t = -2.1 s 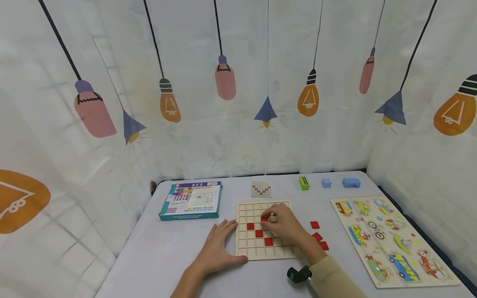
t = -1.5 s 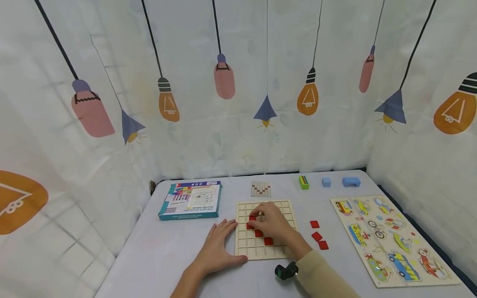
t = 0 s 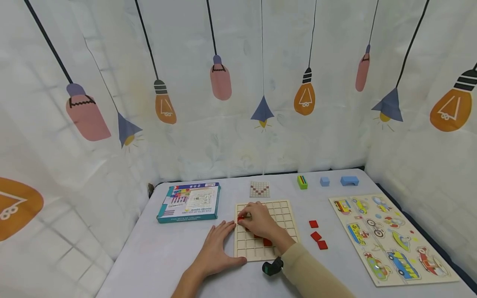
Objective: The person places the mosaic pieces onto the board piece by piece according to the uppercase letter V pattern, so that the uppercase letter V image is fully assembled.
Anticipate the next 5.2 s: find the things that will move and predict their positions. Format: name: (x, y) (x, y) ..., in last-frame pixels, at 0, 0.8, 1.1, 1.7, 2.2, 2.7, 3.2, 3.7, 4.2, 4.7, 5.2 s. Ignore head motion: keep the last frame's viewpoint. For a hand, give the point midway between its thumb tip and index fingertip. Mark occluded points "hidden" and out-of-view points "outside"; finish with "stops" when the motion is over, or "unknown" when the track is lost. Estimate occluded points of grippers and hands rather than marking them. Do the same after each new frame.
right hand: (230, 222) (236, 222) (240, 225) (250, 230) (260, 232) (271, 231) (280, 228) (288, 224) (298, 222) (303, 224) (305, 225)

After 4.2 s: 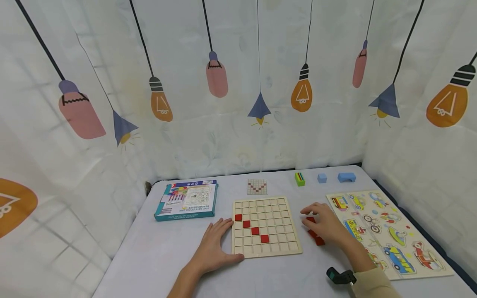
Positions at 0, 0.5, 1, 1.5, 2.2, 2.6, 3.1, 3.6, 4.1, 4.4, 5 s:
red square mosaic tile: (311, 220) (310, 219) (311, 219) (311, 218) (305, 218) (298, 220) (291, 222) (286, 224) (279, 225) (275, 227) (272, 228)
right hand: (295, 219) (300, 221) (302, 222) (302, 222) (296, 222) (289, 225) (282, 226) (276, 227) (269, 229) (265, 232) (262, 232)

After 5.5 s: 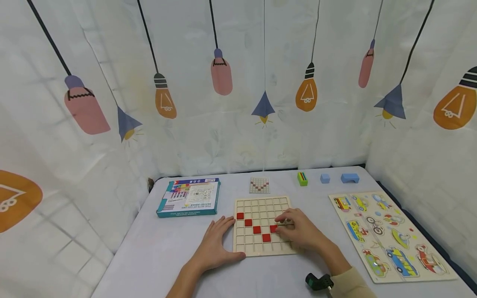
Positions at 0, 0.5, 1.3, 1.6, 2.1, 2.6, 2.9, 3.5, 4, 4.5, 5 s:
red square mosaic tile: (316, 232) (316, 232) (316, 232) (316, 232) (316, 232) (315, 232) (316, 232) (313, 229) (310, 225) (306, 223) (298, 220)
right hand: (269, 229) (278, 226) (297, 228) (302, 228) (307, 231) (308, 235) (306, 235) (304, 232) (301, 229) (297, 226) (289, 223)

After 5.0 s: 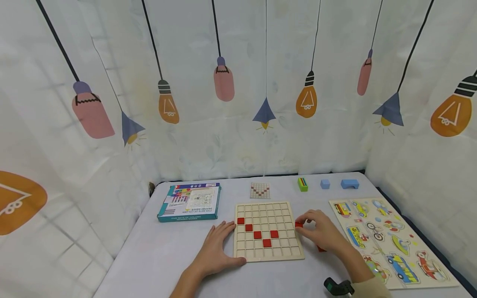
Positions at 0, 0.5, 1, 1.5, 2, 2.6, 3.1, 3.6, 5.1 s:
red square mosaic tile: (299, 224) (291, 224) (285, 224) (281, 224) stops
right hand: (289, 228) (281, 227) (276, 228) (271, 229) (271, 229) (277, 226) (288, 229) (298, 235) (312, 251)

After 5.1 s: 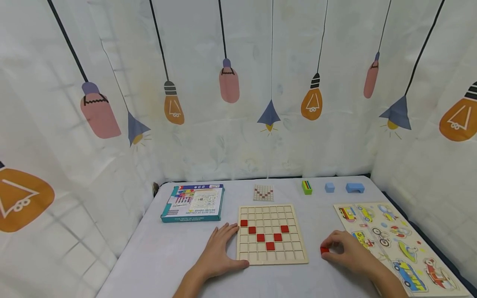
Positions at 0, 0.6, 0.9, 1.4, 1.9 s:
red square mosaic tile: (324, 249) (319, 243) (317, 238) (305, 227) (294, 220)
right hand: (316, 255) (310, 248) (307, 242) (296, 230) (285, 224)

